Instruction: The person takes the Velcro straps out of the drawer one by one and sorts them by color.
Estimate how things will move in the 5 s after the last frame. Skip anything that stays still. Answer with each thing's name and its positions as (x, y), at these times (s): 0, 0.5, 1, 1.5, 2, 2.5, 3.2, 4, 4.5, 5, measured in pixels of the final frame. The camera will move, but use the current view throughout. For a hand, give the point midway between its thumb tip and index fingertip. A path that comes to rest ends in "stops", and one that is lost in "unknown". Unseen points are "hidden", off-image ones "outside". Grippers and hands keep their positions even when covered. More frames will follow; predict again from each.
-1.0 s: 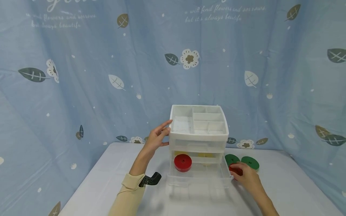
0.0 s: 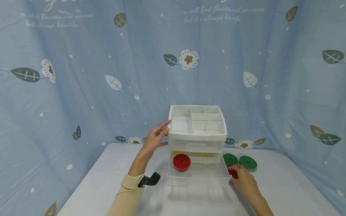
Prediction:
red Velcro strap roll: (182, 162) (182, 162) (182, 162) (182, 162) (182, 162) (180, 163) (180, 166) (181, 167) (182, 168) (185, 169)
right hand: (230, 177) (228, 176) (229, 173) (212, 168) (189, 170) (174, 165) (174, 170) (175, 172) stops

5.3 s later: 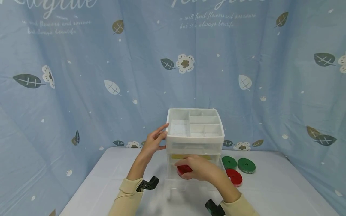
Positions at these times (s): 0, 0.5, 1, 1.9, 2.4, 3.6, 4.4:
red Velcro strap roll: (185, 170) (198, 166) (226, 159) (251, 177) stops
right hand: (177, 175) (189, 172) (217, 162) (244, 181) (243, 181) (243, 181) (241, 175)

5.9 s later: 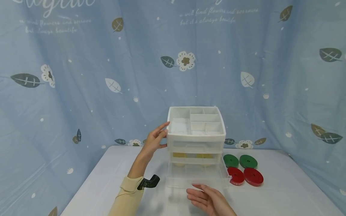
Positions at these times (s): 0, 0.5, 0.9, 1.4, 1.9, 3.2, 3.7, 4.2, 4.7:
clear plastic drawer: (197, 174) (197, 175) (197, 175) (196, 172) (195, 165) (195, 158) stops
right hand: (195, 187) (198, 185) (199, 184) (198, 181) (193, 172) (199, 170) (199, 169) (199, 169) (199, 173)

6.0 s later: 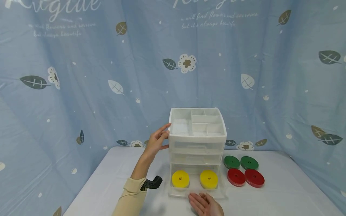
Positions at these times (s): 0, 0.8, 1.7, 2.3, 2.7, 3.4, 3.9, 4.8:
right hand: (202, 197) (188, 193) (200, 179) (200, 182) (199, 184) (199, 184) (197, 184) (198, 181)

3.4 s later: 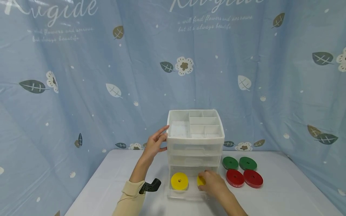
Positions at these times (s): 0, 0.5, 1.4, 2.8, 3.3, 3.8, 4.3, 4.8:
yellow Velcro strap roll: (204, 181) (202, 180) (203, 178) (236, 181) (238, 192) (239, 197) stops
right hand: (197, 186) (196, 185) (197, 182) (232, 182) (231, 196) (231, 200) stops

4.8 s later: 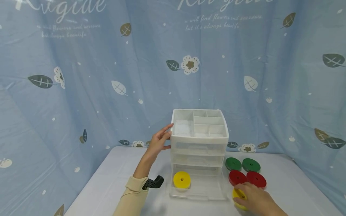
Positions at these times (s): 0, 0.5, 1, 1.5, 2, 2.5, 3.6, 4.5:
right hand: (233, 200) (224, 190) (211, 185) (195, 179) (182, 181) (175, 182) stops

